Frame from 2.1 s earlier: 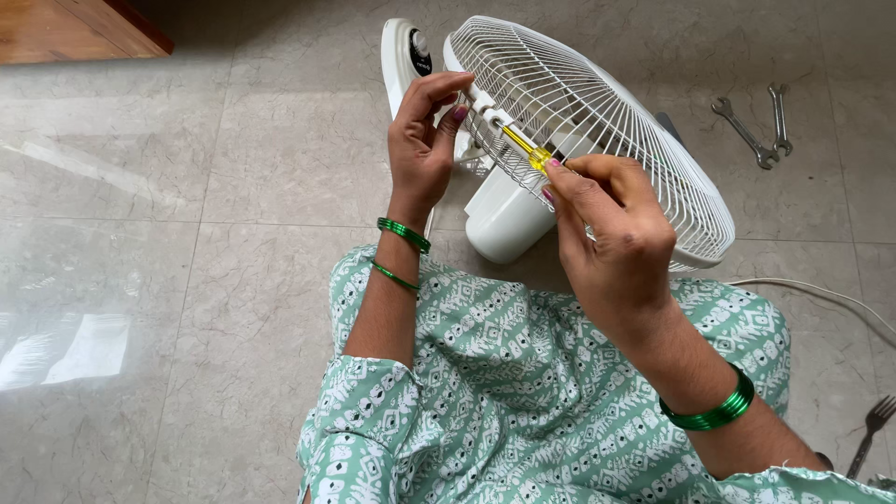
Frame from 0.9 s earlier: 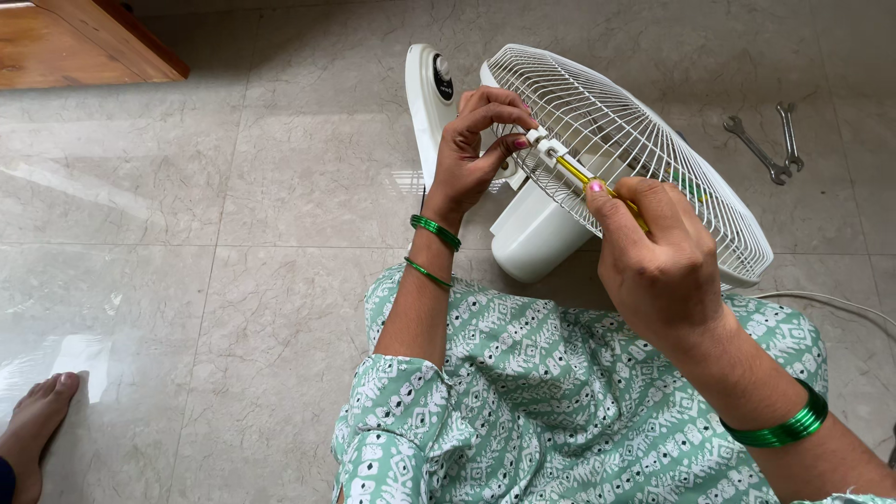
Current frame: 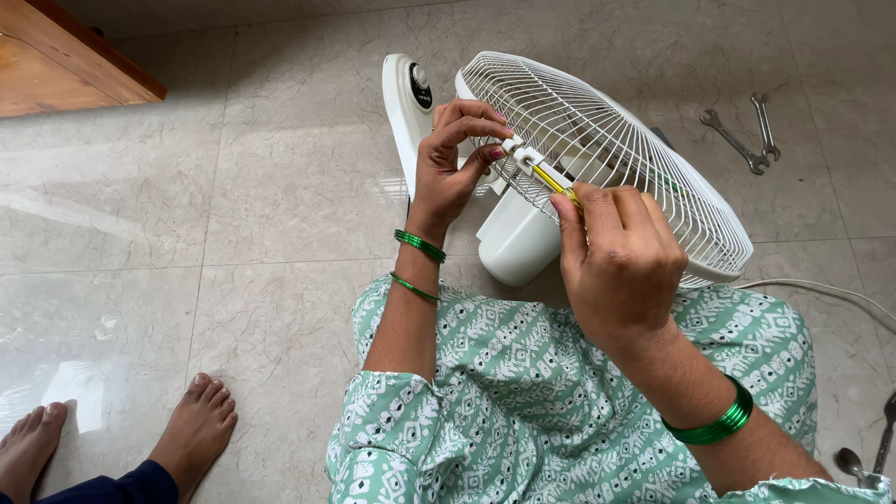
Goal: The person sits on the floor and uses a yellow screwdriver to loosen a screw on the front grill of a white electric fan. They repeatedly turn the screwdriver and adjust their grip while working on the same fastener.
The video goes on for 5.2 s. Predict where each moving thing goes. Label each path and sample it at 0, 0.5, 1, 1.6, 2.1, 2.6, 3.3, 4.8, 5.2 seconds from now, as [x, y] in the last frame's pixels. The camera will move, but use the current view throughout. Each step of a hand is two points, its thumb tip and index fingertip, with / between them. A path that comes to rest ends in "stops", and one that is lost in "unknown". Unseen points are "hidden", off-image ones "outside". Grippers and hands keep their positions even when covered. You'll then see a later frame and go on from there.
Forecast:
left hand: [511, 155]/[509, 138] [516, 163]/[505, 110] [541, 172]/[559, 167] [518, 166]/[510, 129] [508, 163]/[514, 147] [530, 177]/[537, 166] [510, 169]/[503, 138] [499, 164]/[483, 131] [497, 159]/[490, 134]
right hand: [557, 200]/[578, 191] [561, 202]/[575, 184] [554, 200]/[577, 175] [595, 233]/[603, 210] [589, 239]/[600, 205] [593, 238]/[593, 215] [603, 225]/[613, 199] [603, 235]/[610, 202] [614, 240]/[607, 206]

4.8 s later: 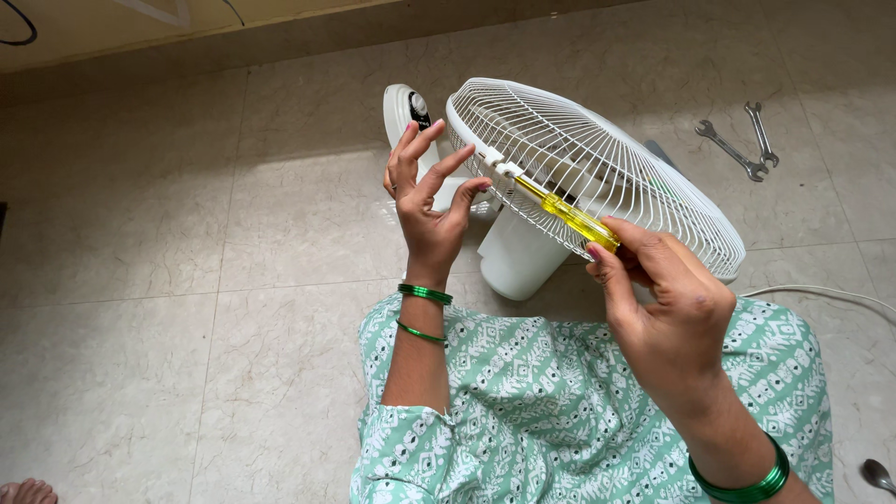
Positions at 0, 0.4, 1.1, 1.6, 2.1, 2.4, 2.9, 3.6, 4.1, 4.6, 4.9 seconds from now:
left hand: [494, 183]/[476, 152] [492, 178]/[483, 155] [512, 182]/[486, 155] [495, 172]/[485, 153] [494, 172]/[486, 155] [493, 171]/[485, 153] [494, 174]/[484, 154] [511, 184]/[488, 152] [521, 187]/[536, 185] [526, 188]/[523, 165] [497, 178]/[478, 142]
right hand: [597, 249]/[603, 217] [609, 254]/[600, 222] [585, 251]/[595, 225] [592, 246]/[606, 213] [580, 265]/[589, 229] [598, 239]/[603, 205] [587, 249]/[596, 220] [621, 263]/[602, 234] [606, 255]/[593, 228] [589, 246]/[598, 210] [596, 249]/[601, 209]

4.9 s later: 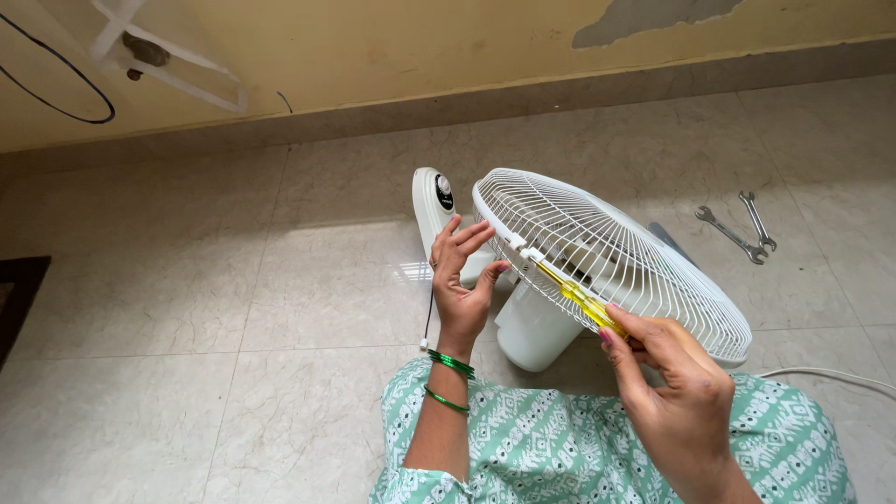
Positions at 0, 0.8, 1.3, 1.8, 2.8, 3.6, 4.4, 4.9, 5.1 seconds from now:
yellow screwdriver: [574, 293] [568, 287] [572, 294] [570, 293] [570, 302] [568, 298] [583, 309] [604, 331] [605, 328]
white electric fan: [587, 266] [580, 255] [580, 260] [580, 262] [584, 266] [584, 267] [592, 266] [596, 273] [606, 275]
left hand: [513, 265]/[495, 233] [539, 277]/[554, 276] [543, 278]/[546, 270] [530, 274]/[514, 246] [535, 277]/[517, 241] [518, 271]/[507, 242] [526, 272]/[497, 238] [527, 270]/[530, 250] [524, 265]/[530, 247]
right hand: [608, 340]/[612, 304] [609, 346]/[596, 314] [606, 337]/[615, 306] [603, 346]/[601, 309] [598, 347]/[599, 311] [603, 355]/[588, 312] [614, 357]/[609, 328] [629, 369]/[651, 347] [625, 365]/[648, 347]

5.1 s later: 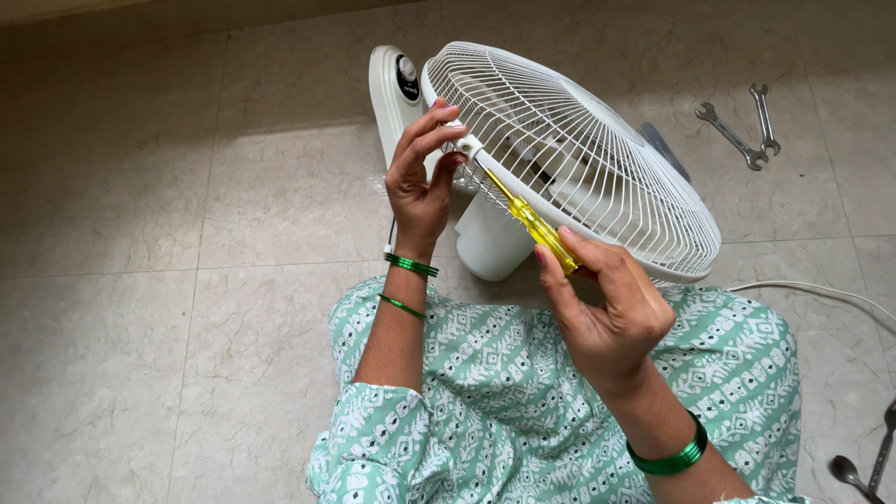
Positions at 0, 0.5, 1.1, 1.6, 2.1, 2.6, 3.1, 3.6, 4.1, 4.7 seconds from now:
yellow screwdriver: [524, 213] [520, 204] [506, 198] [498, 185] [503, 178] [506, 177] [506, 175] [506, 185] [530, 201] [543, 200]
white electric fan: [547, 162] [551, 165] [544, 163] [541, 159] [538, 156] [538, 152] [538, 156] [539, 160] [547, 154] [564, 155]
left hand: [462, 155]/[462, 130] [468, 160]/[464, 138] [467, 163]/[450, 127] [462, 160]/[437, 106] [484, 161]/[484, 140] [480, 157]/[490, 147] [472, 156]/[454, 115] [479, 161]/[458, 118] [475, 149]/[462, 118] [477, 150]/[465, 122]
right hand: [543, 251]/[566, 231] [541, 241]/[563, 222] [524, 233]/[544, 217] [528, 231]/[520, 210] [529, 232]/[513, 201] [514, 222]/[540, 181] [532, 218]/[529, 191] [529, 230]/[520, 203] [551, 234]/[564, 201] [570, 236]/[588, 207]

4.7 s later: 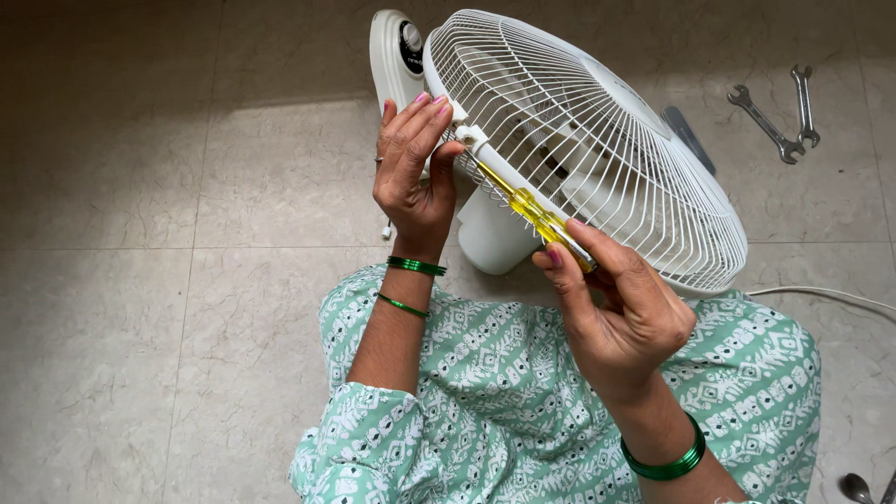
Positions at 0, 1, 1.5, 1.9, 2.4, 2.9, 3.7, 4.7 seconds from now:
yellow screwdriver: [528, 207] [511, 209] [489, 207] [503, 180] [492, 173] [495, 176] [522, 202] [501, 202]
white electric fan: [560, 153] [562, 151] [545, 156] [538, 151] [534, 140] [534, 140] [551, 148] [558, 154]
left hand: [465, 142]/[452, 112] [469, 142]/[453, 111] [459, 145]/[442, 112] [463, 142]/[443, 105] [484, 158]/[488, 147] [474, 157]/[492, 148] [456, 134]/[454, 111] [451, 130]/[452, 112]
right hand: [556, 248]/[577, 218] [525, 256]/[538, 252] [491, 255]/[513, 247] [543, 228]/[535, 204] [528, 234]/[502, 198] [503, 237]/[534, 180] [550, 253]/[560, 231] [513, 254]/[535, 236]

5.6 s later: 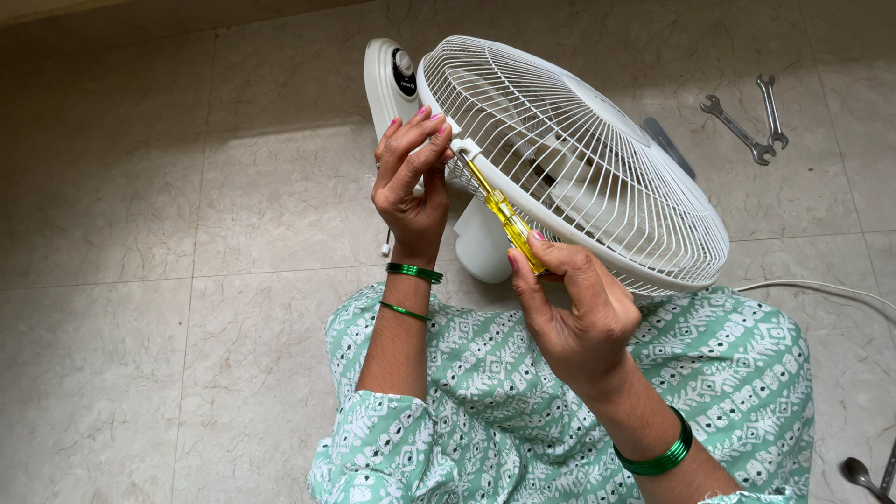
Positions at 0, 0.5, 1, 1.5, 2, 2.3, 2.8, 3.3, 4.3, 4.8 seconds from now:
yellow screwdriver: [501, 209] [495, 206] [498, 202] [503, 189] [537, 204] [641, 266] [738, 157] [745, 72] [590, 168] [596, 167]
white electric fan: [549, 164] [547, 166] [545, 166] [540, 162] [541, 164] [537, 169] [521, 164] [510, 133] [523, 112] [535, 124]
left hand: [453, 151]/[452, 133] [452, 153]/[452, 134] [454, 154]/[453, 134] [463, 161]/[437, 124] [463, 163]/[419, 113] [411, 115]/[419, 71] [425, 139]/[423, 122] [435, 140]/[425, 120] [501, 149]/[499, 140] [493, 156]/[497, 149]
right hand: [514, 257]/[534, 238] [505, 250]/[526, 236] [516, 244]/[521, 226] [550, 242]/[518, 205] [570, 242]/[574, 217] [654, 294]/[673, 281] [750, 191]/[741, 193] [752, 100]/[758, 102] [627, 185]/[640, 157] [625, 188]/[638, 160]

